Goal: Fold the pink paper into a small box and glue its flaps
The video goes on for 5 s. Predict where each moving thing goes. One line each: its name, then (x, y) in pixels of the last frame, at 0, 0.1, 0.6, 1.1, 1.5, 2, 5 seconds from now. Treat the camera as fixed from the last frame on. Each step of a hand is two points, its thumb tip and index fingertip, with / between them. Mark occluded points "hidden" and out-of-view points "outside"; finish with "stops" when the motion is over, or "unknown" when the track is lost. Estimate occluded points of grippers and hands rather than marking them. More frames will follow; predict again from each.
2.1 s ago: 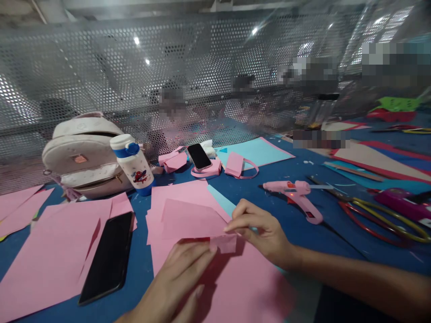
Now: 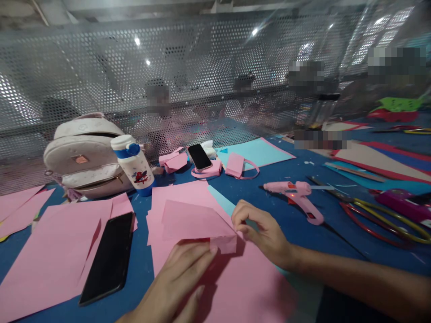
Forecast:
partly folded pink paper box: (201, 227) (201, 227) (201, 227) (201, 227) (201, 226) (200, 222) (193, 223)
left hand: (201, 288)/(218, 253) (201, 287)/(217, 252) (201, 288)/(217, 252) (202, 289)/(218, 253) (202, 289)/(218, 254) (195, 280)/(211, 246) (189, 276)/(206, 249)
right hand: (240, 227)/(240, 233) (238, 224)/(236, 230) (242, 218)/(251, 235) (238, 227)/(238, 231) (235, 234)/(230, 237) (231, 236)/(221, 235) unknown

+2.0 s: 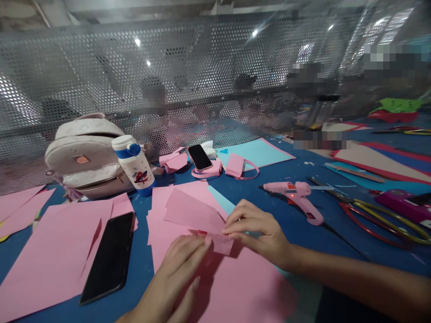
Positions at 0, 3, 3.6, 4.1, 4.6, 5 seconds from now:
partly folded pink paper box: (201, 222) (193, 222) (194, 220) (206, 257) (204, 259) (210, 242)
left hand: (195, 279)/(212, 246) (189, 275)/(206, 249) (188, 275)/(205, 244) (188, 284)/(207, 279) (188, 245)/(199, 244) (192, 248)/(180, 217)

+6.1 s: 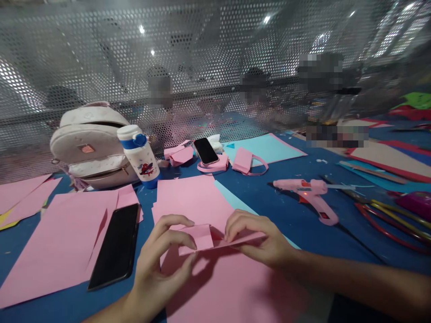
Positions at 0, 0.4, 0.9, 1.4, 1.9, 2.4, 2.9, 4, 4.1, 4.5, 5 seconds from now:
partly folded pink paper box: (209, 240) (210, 244) (208, 247) (209, 247) (209, 247) (206, 247) (209, 255) (207, 257) (207, 257) (207, 259) (209, 245)
left hand: (189, 245)/(194, 248) (194, 251)/(198, 250) (206, 258)/(206, 233) (207, 258)/(208, 236) (206, 258)/(208, 238) (204, 257)/(202, 226) (209, 267)/(207, 229) (210, 269)/(207, 228) (210, 269)/(207, 227) (211, 271)/(208, 230) (199, 250)/(201, 221)
right hand: (231, 242)/(228, 243) (233, 248)/(229, 247) (230, 245)/(228, 245) (230, 246)/(229, 246) (232, 245)/(230, 247) (233, 257)/(222, 251) (252, 312)/(210, 272) outside/(206, 281) outside/(206, 281) outside/(205, 282) (247, 257)/(216, 267)

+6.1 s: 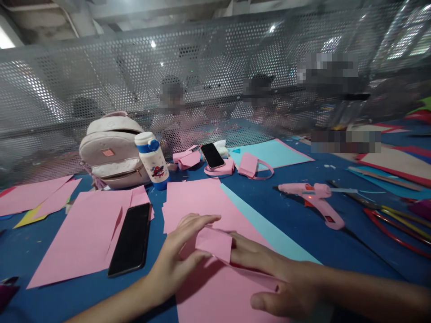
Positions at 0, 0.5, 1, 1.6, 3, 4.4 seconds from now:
right hand: (252, 312)/(206, 250) outside/(207, 248) (255, 319)/(206, 246) (251, 303)/(207, 245) (246, 290)/(204, 251) (244, 289)/(204, 252)

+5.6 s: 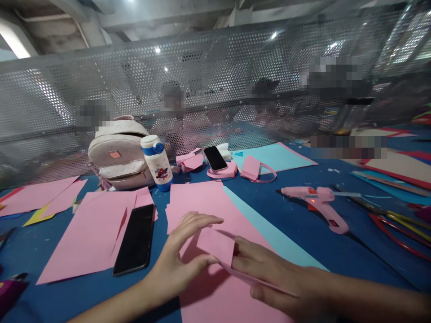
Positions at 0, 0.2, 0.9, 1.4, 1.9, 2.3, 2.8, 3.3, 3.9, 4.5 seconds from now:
partly folded pink paper box: (224, 249) (222, 245) (220, 241) (222, 246) (222, 247) (220, 245) (221, 248) (220, 251) (221, 250) (220, 247)
left hand: (222, 260)/(222, 223) (220, 253)/(220, 220) (214, 242)/(217, 215) (217, 250)/(221, 221) (218, 246)/(222, 224) (216, 245)/(221, 222) (222, 254)/(224, 233) (222, 255)/(217, 252) (219, 251)/(217, 251) (216, 246)/(211, 255)
right hand: (247, 297)/(209, 257) (245, 291)/(210, 250) (248, 270)/(211, 246) (246, 284)/(209, 249) (249, 287)/(210, 250) (246, 283)/(208, 245) (250, 279)/(210, 255) (249, 281)/(212, 266) (255, 280)/(213, 261) (257, 271)/(220, 248)

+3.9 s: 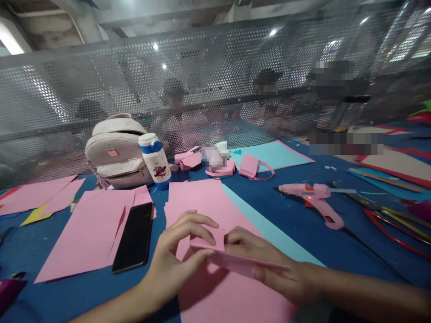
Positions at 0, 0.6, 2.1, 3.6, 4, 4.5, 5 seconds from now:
left hand: (217, 247)/(214, 247) (214, 242)/(209, 251) (201, 237)/(208, 250) (201, 233)/(208, 240) (199, 243)/(206, 252) (201, 254)/(207, 260) (213, 249)/(219, 242)
right hand: (251, 274)/(210, 256) (253, 265)/(217, 244) (251, 254)/(221, 245) stops

